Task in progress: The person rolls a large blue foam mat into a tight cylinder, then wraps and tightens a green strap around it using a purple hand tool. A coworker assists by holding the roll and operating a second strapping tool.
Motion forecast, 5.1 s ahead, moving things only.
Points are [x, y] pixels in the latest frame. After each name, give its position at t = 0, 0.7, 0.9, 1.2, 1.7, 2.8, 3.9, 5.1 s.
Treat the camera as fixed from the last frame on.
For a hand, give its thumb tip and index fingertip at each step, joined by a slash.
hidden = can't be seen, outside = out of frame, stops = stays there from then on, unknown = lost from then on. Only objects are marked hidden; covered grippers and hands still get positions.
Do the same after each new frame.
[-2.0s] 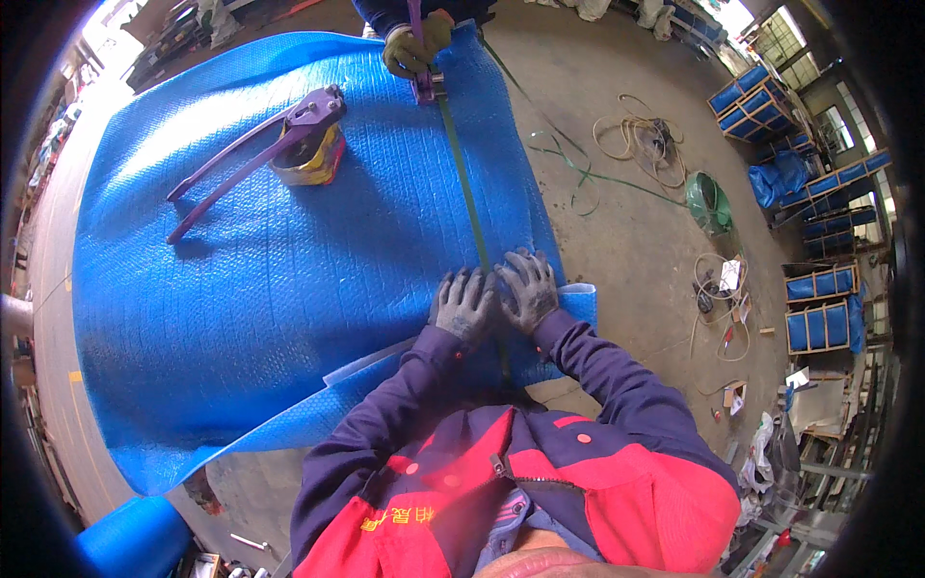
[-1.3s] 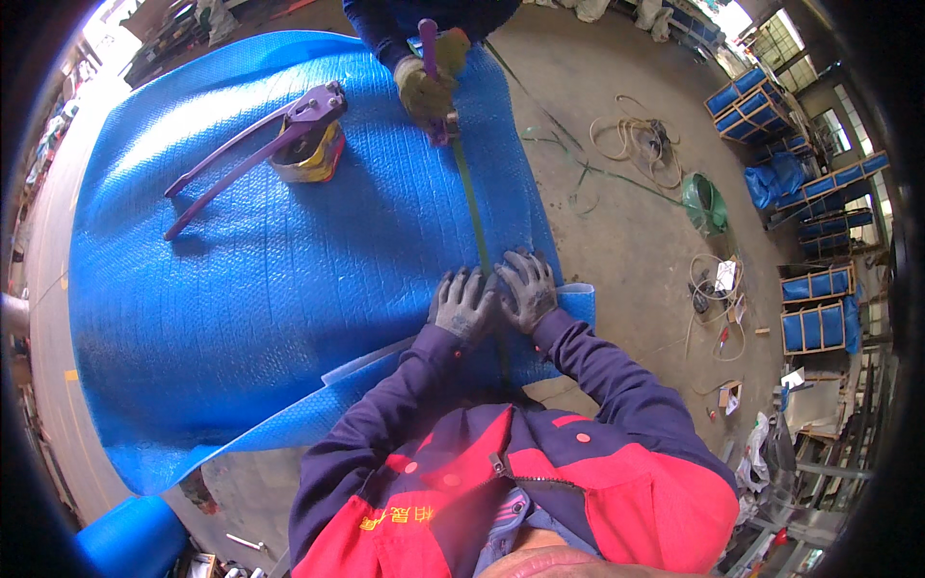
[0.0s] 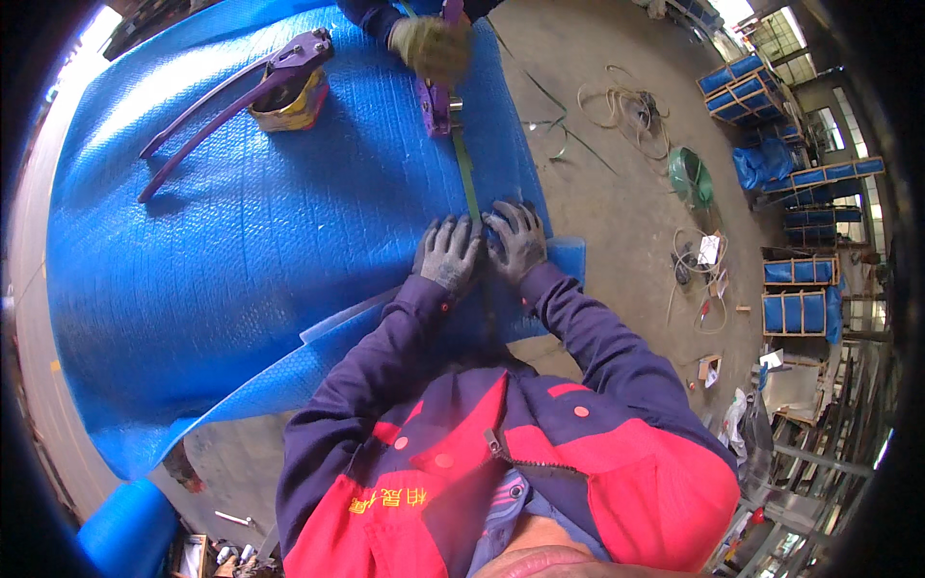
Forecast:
purple long-handled strap crimper: [249, 92] [249, 92] [249, 92] [249, 92] [249, 92] [247, 92] [290, 197] [290, 197]
left hand: [476, 267]/[476, 234] [475, 266]/[476, 228] [475, 266]/[475, 229] [472, 261]/[473, 228] [472, 261]/[471, 226] [251, 95]/[239, 101] [299, 92]/[293, 93] [294, 139]/[299, 120]
right hand: [492, 246]/[488, 215] [488, 244]/[487, 217] [489, 244]/[488, 216] [489, 244]/[488, 216] [489, 240]/[494, 204] [488, 247]/[493, 209] [489, 247]/[494, 210] [489, 180]/[508, 155]

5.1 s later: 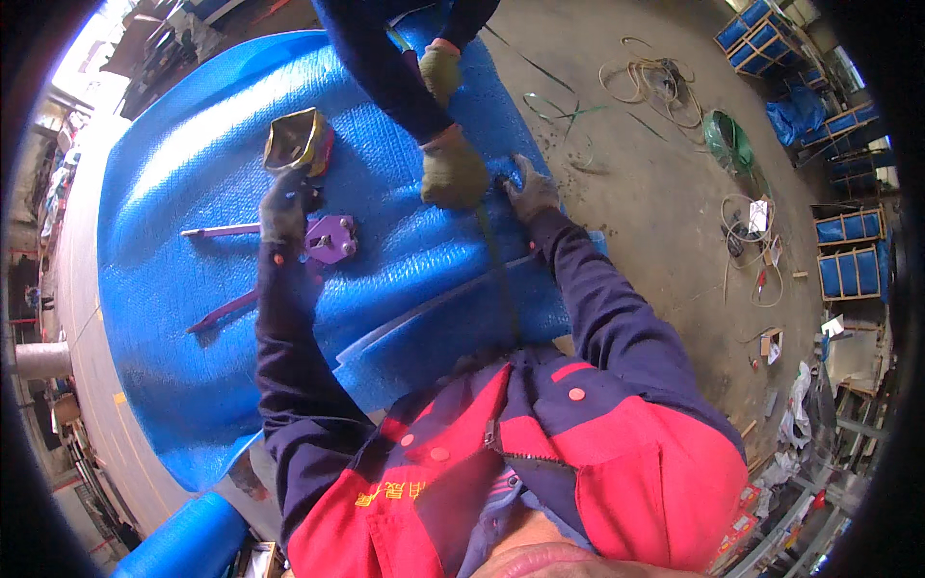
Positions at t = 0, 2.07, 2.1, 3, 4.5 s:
left hand: [307, 183]/[308, 165] [442, 205]/[436, 194] [443, 204]/[437, 194] [433, 196]/[427, 195] [441, 200]/[427, 200]
right hand: [503, 185]/[518, 157] [453, 199]/[449, 196] [453, 199]/[449, 196] [461, 201]/[451, 206] [483, 218]/[475, 211]

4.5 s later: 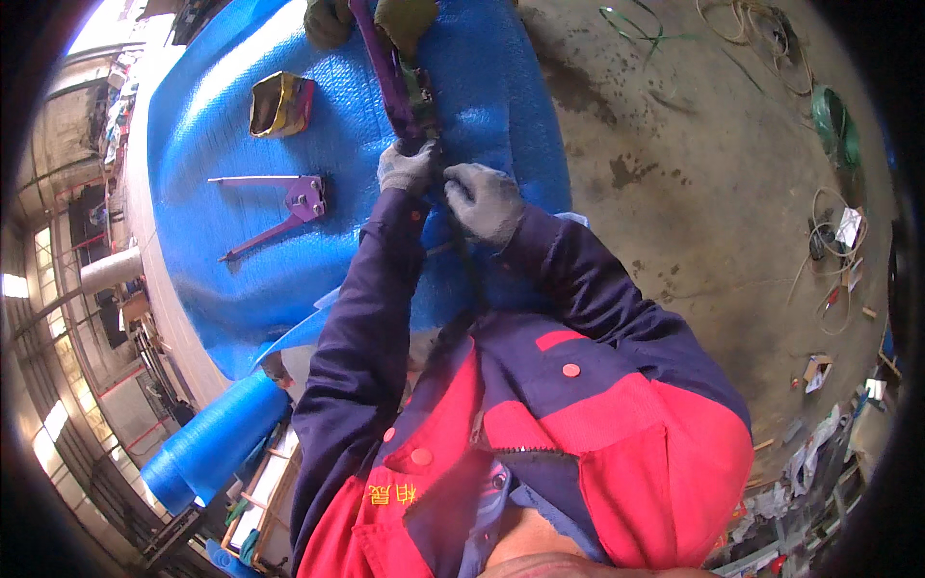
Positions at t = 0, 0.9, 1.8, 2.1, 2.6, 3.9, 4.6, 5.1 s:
left hand: [431, 144]/[422, 142] [416, 136]/[427, 131] [421, 142]/[429, 145] [422, 142]/[427, 146] [422, 137]/[421, 146] [364, 184]/[353, 168] [314, 224]/[286, 212] [305, 240]/[286, 218]
right hand: [449, 183]/[447, 170] [460, 142]/[453, 144] [454, 159]/[441, 154] [461, 162]/[453, 155] [444, 151]/[433, 154] [470, 178]/[472, 156] [468, 186]/[492, 157] [497, 173]/[507, 152]

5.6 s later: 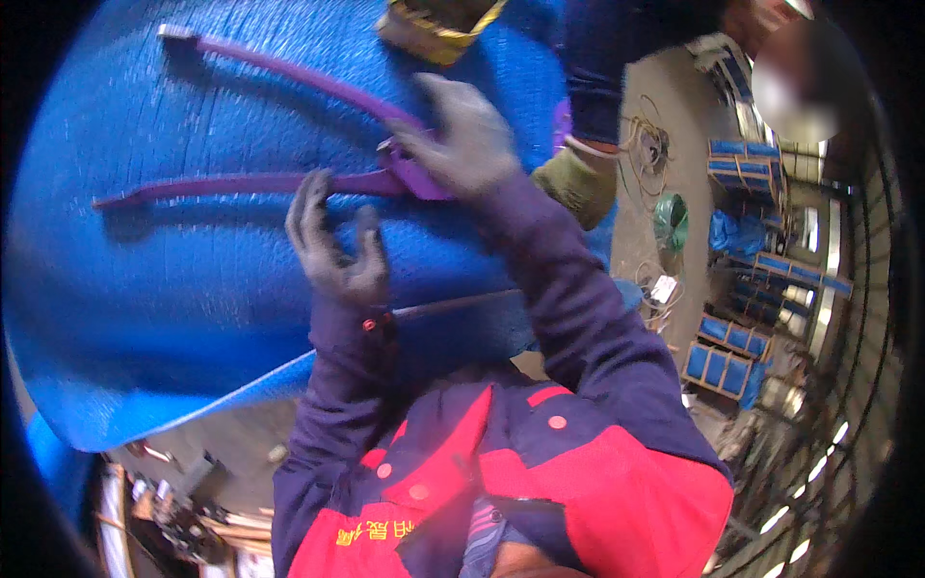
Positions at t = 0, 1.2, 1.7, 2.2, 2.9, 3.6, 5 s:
purple long-handled strap crimper: [340, 144] [600, 336] [610, 312] [606, 295] [642, 303] [631, 293] [632, 216]
small metal strap seal clip: [581, 191] [581, 191] [581, 191] [581, 191] [555, 181] [547, 186] hidden
left hand: [365, 213]/[329, 176] [460, 374]/[453, 356] [480, 364]/[487, 338] [469, 342]/[486, 309] [537, 163]/[502, 168] [527, 178]/[500, 181] [483, 214]/[467, 200]
right hand: [399, 135]/[424, 89] [676, 299]/[673, 284] [677, 278]/[669, 274] [674, 270]/[662, 271] [671, 259]/[652, 269] [664, 245]/[648, 260] [698, 204]/[676, 201]

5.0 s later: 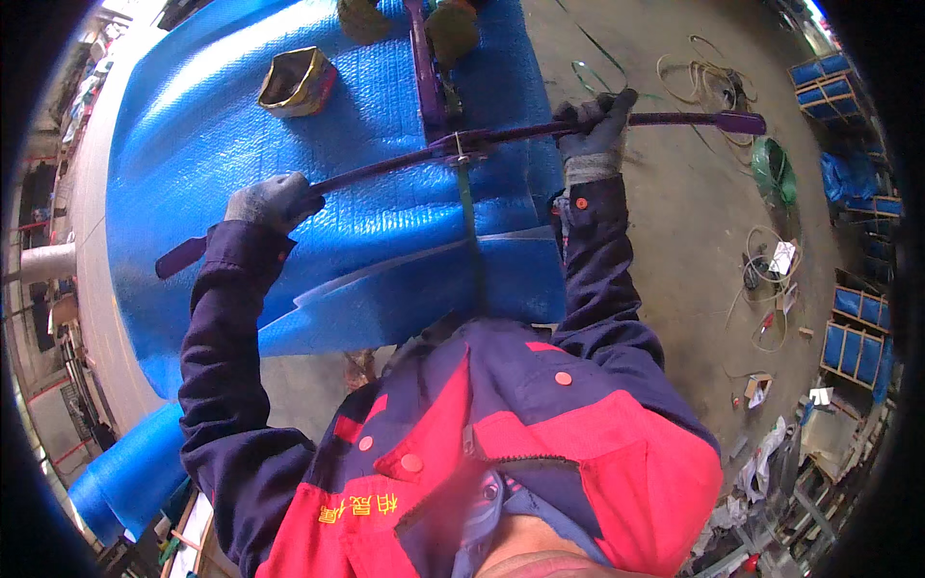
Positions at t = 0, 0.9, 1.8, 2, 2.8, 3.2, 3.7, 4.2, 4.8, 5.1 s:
purple long-handled strap crimper: [462, 146] [460, 146] [461, 159] [461, 155] [458, 112] [457, 132] [465, 205] [375, 165] [365, 153] [370, 160]
left hand: [315, 204]/[295, 199] [243, 198]/[224, 179] [155, 295]/[160, 248] [166, 245]/[166, 237] outside [161, 147]/[163, 156] [314, 308]/[307, 304] [315, 301]/[313, 306] [336, 254]/[327, 260] [341, 254]/[332, 261]
right hand: [635, 92]/[602, 104] [669, 105]/[641, 114] [768, 150]/[744, 135] [776, 144]/[752, 133] unknown

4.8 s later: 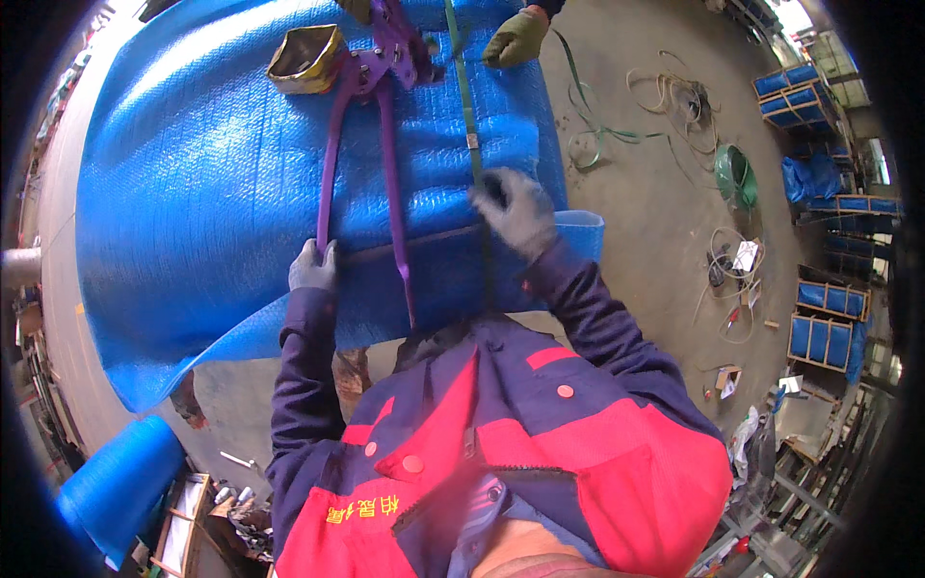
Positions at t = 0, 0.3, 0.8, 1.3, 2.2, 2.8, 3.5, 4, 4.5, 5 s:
purple long-handled strap crimper: [364, 142] [368, 149] [384, 158] [384, 154] [387, 157] [396, 161] [356, 172] stops
small yellow open container: [306, 59] [306, 59] [306, 59] [306, 59] [306, 59] [312, 55] [202, 128] stops
left hand: [334, 242]/[322, 249] [341, 242]/[329, 250] [350, 246]/[342, 256] [355, 247]/[342, 256] [355, 247]/[345, 254] [362, 242]/[357, 245] [356, 332]/[320, 311] [417, 461]/[396, 464] [438, 517]/[438, 515] [249, 470]/[246, 466]
right hand: [462, 203]/[480, 190] [472, 175]/[492, 164] [500, 169]/[511, 169] [504, 170]/[513, 170] [435, 128]/[445, 107] [331, 73]/[332, 56] [295, 236]/[272, 208] [297, 224]/[272, 193] [232, 266]/[229, 235] [154, 418]/[135, 396]

